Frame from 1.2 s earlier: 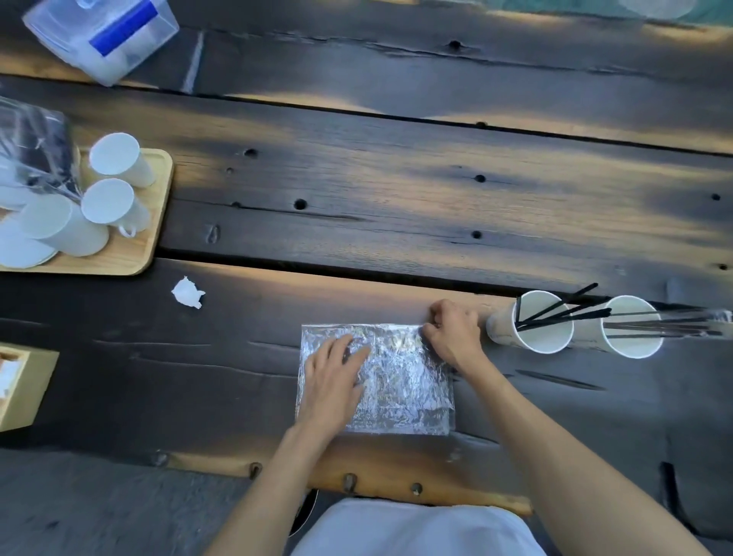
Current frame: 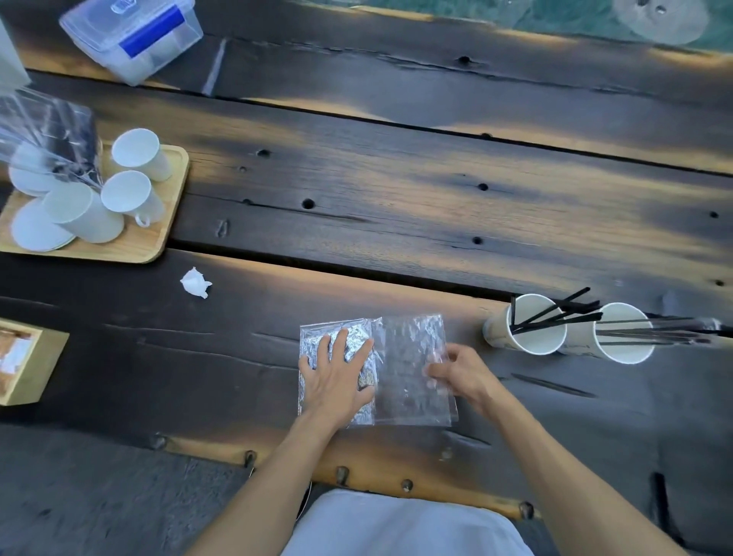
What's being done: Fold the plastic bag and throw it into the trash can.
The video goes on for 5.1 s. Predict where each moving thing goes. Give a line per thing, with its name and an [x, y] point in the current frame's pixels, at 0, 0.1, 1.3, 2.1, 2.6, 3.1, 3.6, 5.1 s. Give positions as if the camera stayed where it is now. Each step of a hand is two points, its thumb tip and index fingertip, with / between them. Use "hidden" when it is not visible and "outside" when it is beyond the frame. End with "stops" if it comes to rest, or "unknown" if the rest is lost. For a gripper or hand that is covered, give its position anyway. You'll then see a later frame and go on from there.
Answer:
clear plastic bag: [377, 371] [379, 368] [370, 373] [371, 371] [371, 371] [382, 371] [387, 375] outside
left hand: [370, 383]/[367, 338] [379, 382]/[373, 334] [317, 342]/[323, 341] [374, 315]/[374, 300] [354, 305]/[364, 298] [349, 342]/[346, 337] [357, 352]/[352, 321] outside
right hand: [424, 373]/[427, 365] [433, 365]/[429, 353] [360, 384]/[362, 356] [373, 392]/[362, 355] [375, 393]/[361, 357] [417, 359]/[426, 352] [411, 362]/[402, 356] outside

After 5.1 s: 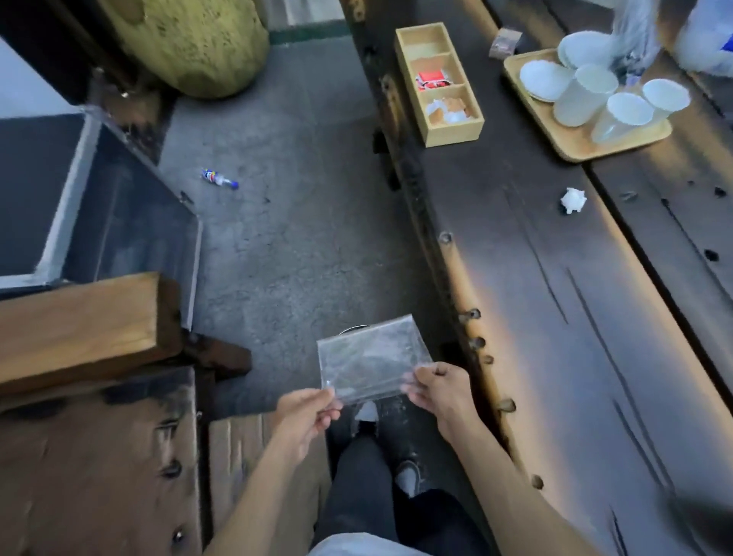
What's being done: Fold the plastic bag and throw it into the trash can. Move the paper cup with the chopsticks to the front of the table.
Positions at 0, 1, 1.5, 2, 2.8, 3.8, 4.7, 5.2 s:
left hand: [334, 394]/[336, 402] [333, 365]/[332, 361] [365, 270]/[338, 216] [612, 184]/[623, 26] outside outside outside outside
right hand: [419, 369]/[413, 373] [387, 356]/[384, 355] [402, 264]/[435, 228] [660, 184]/outside unknown

